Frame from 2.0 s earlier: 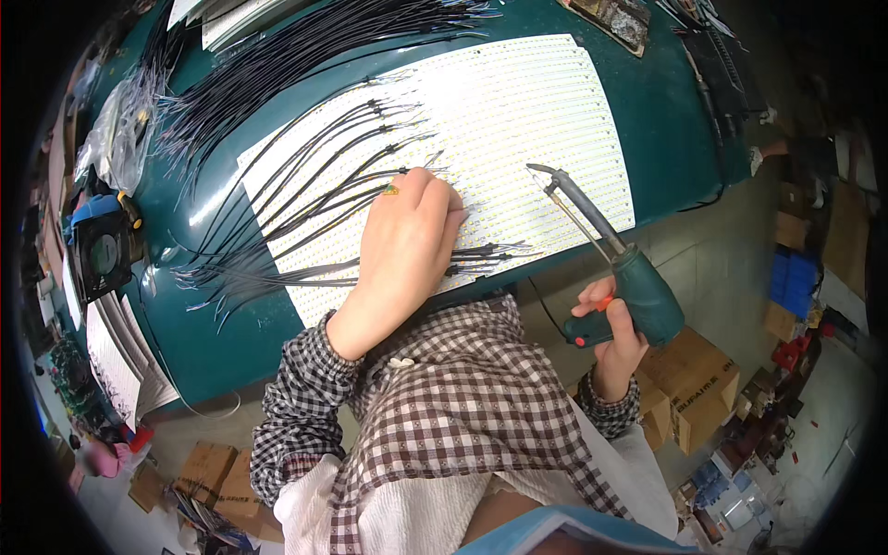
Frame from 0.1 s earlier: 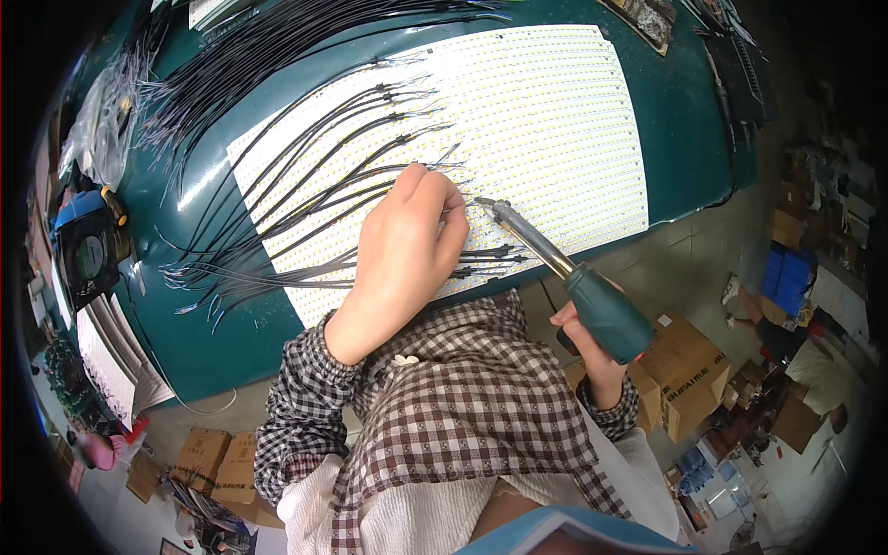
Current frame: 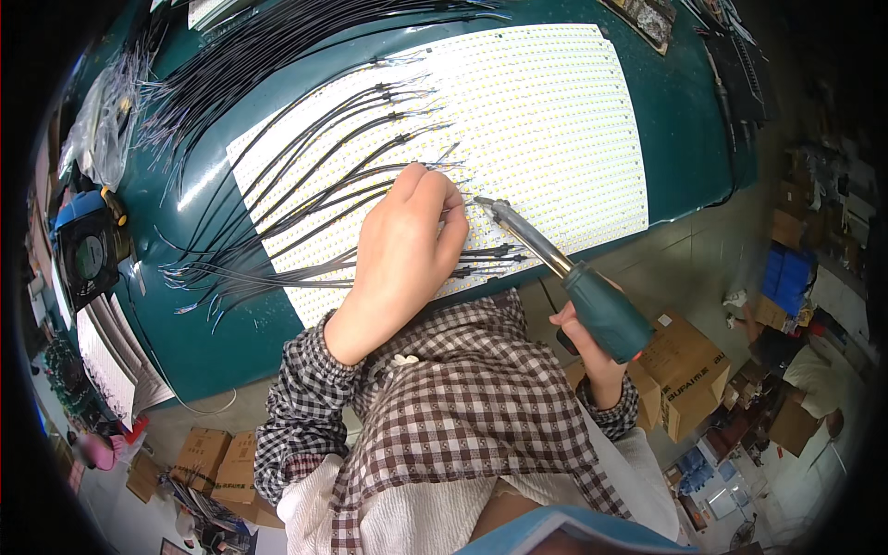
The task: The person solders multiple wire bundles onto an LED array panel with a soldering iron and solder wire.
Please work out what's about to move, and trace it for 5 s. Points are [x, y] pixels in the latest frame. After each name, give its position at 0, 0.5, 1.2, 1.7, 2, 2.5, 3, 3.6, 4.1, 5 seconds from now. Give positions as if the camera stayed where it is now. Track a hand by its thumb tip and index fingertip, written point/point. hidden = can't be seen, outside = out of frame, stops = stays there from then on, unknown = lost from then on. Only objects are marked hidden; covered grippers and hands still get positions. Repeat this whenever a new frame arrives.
green soldering gun: [583, 283] [592, 283] [603, 276] [597, 279] [599, 279] [605, 279] [601, 281] [597, 283] [589, 283] [579, 280]
right hand: [556, 324]/[582, 275] [561, 323]/[586, 275] [590, 310]/[583, 280] [568, 320]/[592, 272] [567, 320]/[593, 272] [590, 313]/[581, 287] unknown

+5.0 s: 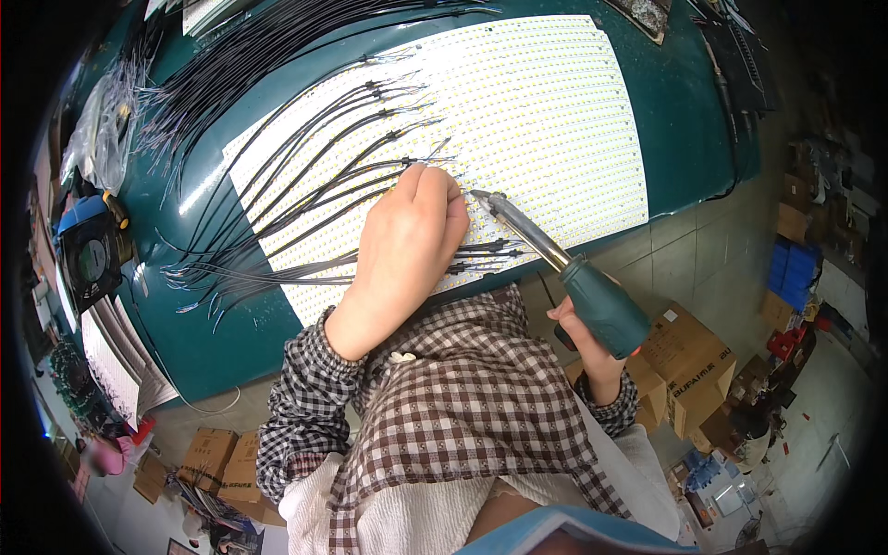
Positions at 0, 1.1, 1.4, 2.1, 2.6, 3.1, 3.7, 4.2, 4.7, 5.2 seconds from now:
green soldering gun: [579, 275] [584, 275] [582, 277] [584, 276] [591, 273] [619, 273] [635, 273] [633, 276] [620, 281] [593, 291]
black two-core lead wire: hidden hidden hidden hidden hidden [334, 261] [336, 246] [343, 235] stops
left hand: [455, 204]/[446, 199] [455, 201]/[447, 198] [457, 201]/[449, 197] [456, 201]/[449, 198] [456, 203]/[447, 198] [442, 249]/[439, 244] [449, 226]/[446, 213] [449, 222]/[442, 218] [448, 218]/[442, 213] [456, 221]/[451, 217]
right hand: [551, 318]/[578, 270] [555, 320]/[581, 271] [552, 319]/[579, 272] [552, 321]/[580, 271] [558, 319]/[582, 271] [599, 310]/[589, 302] [620, 311]/[605, 293] [616, 314]/[602, 299] [603, 321]/[590, 288] [565, 328]/[584, 287]

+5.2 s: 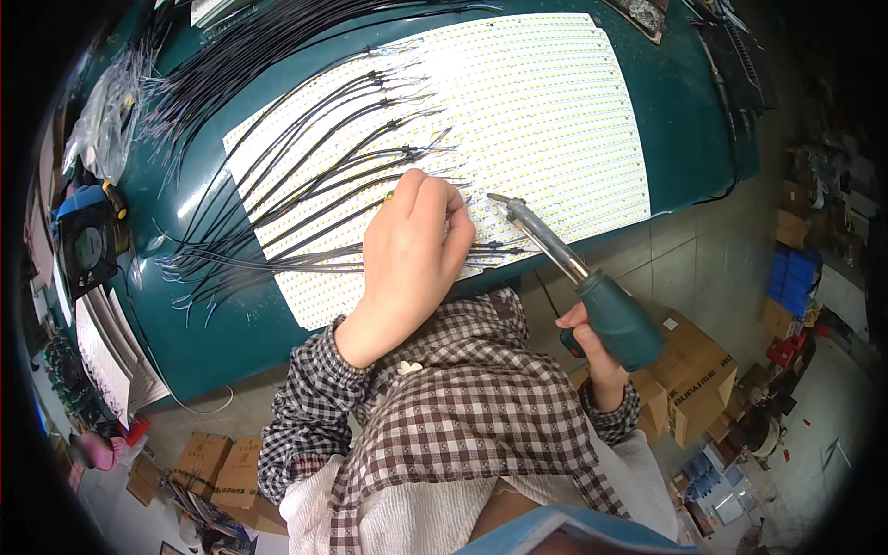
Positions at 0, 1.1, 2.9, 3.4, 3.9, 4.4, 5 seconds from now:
green soldering gun: [595, 289] [594, 294] [588, 291] [590, 294] [604, 292] [624, 287] [637, 287]
left hand: [456, 215]/[451, 209] [457, 220]/[452, 214] [458, 214]/[453, 210] [459, 212]/[453, 207] [458, 216]/[451, 208] [463, 250]/[453, 243] [436, 243]/[430, 239]
right hand: [567, 327]/[586, 284] [562, 335]/[586, 287] [557, 333]/[585, 283] [558, 335]/[588, 284] [566, 332]/[594, 282] [604, 325]/[596, 306] [613, 328]/[608, 299]

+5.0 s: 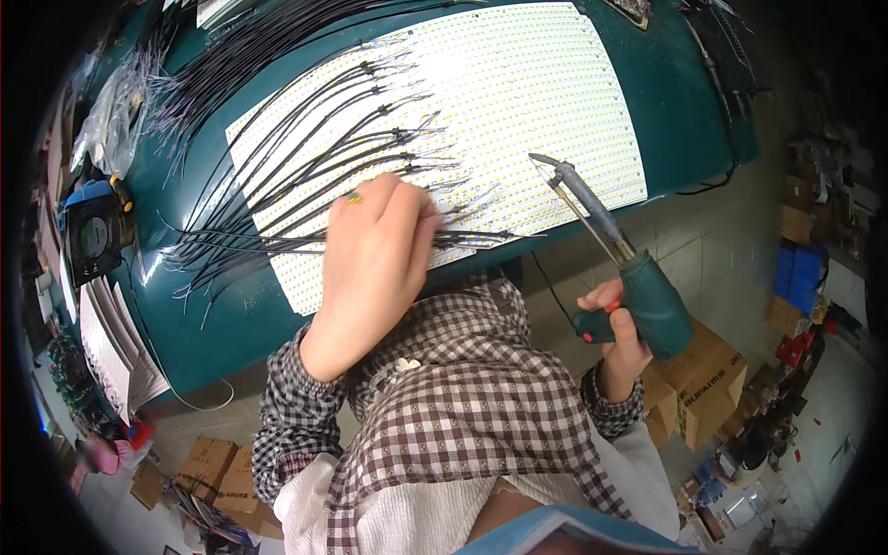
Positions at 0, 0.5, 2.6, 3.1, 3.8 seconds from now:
green soldering gun: [638, 271] [632, 272] [595, 292] stops
black two-core lead wire: [320, 234] [339, 222] stops
left hand: [429, 228]/[423, 223] [453, 218]/[446, 210] [453, 213]/[449, 207] [454, 219]/[448, 215] [455, 212]/[447, 205]
right hand: [615, 314]/[609, 284] [613, 315]/[601, 291] [560, 334]/[590, 282] [567, 330]/[593, 279] [567, 330]/[592, 282]

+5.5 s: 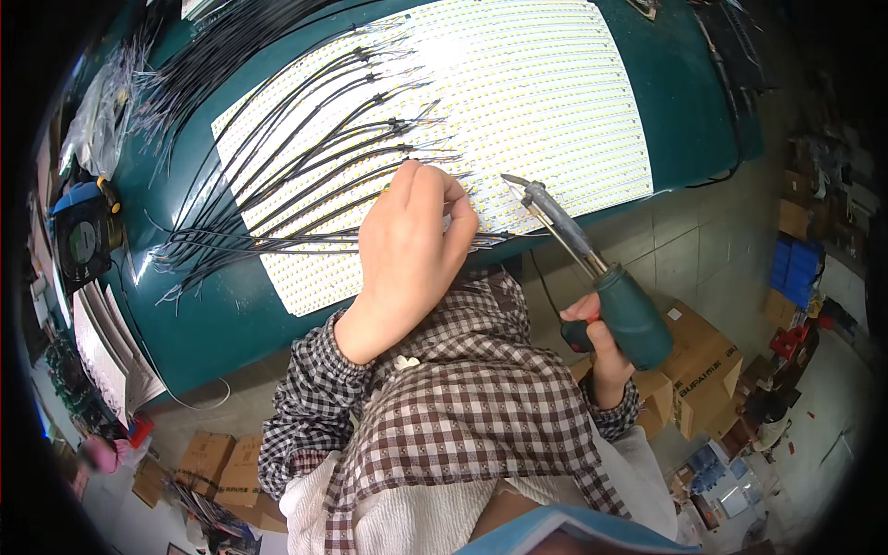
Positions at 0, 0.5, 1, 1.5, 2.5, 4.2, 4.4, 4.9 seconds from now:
green soldering gun: [615, 284] [636, 276] [638, 277] [641, 278] [625, 292] [590, 297] [594, 297] [607, 294]
left hand: [456, 204]/[448, 197] [453, 235]/[449, 229] [447, 237]/[447, 232] [430, 230]/[429, 222] [453, 226]/[446, 221] stops
right hand: [591, 324]/[584, 307] [614, 317]/[604, 295] [616, 317]/[604, 294] [618, 318]/[606, 294] [606, 329]/[597, 297] [557, 337]/[585, 290] [562, 336]/[589, 289] [582, 333]/[586, 294]

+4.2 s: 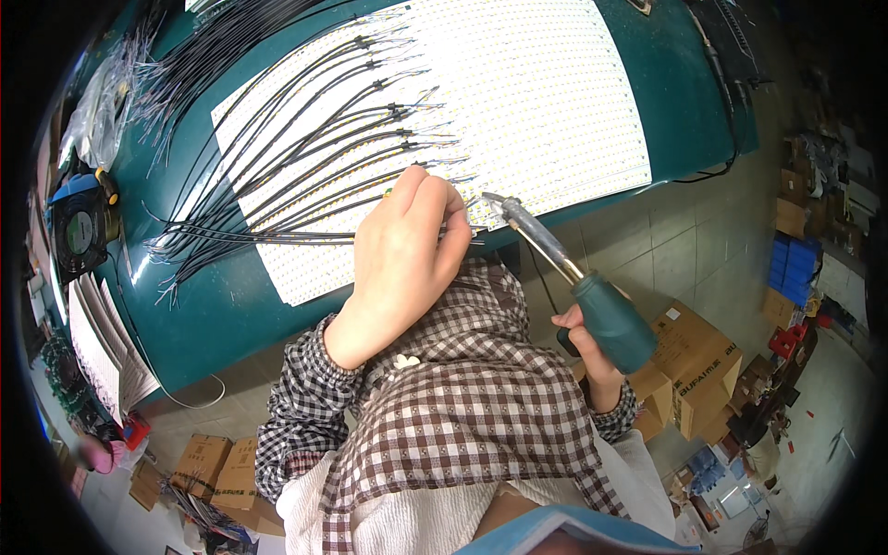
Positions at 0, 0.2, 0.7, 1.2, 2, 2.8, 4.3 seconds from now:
right hand: [558, 331]/[586, 282] [563, 329]/[590, 282] [583, 325]/[586, 287] [581, 327]/[593, 283] [563, 331]/[590, 282] [558, 332]/[586, 282] [591, 322]/[581, 294]

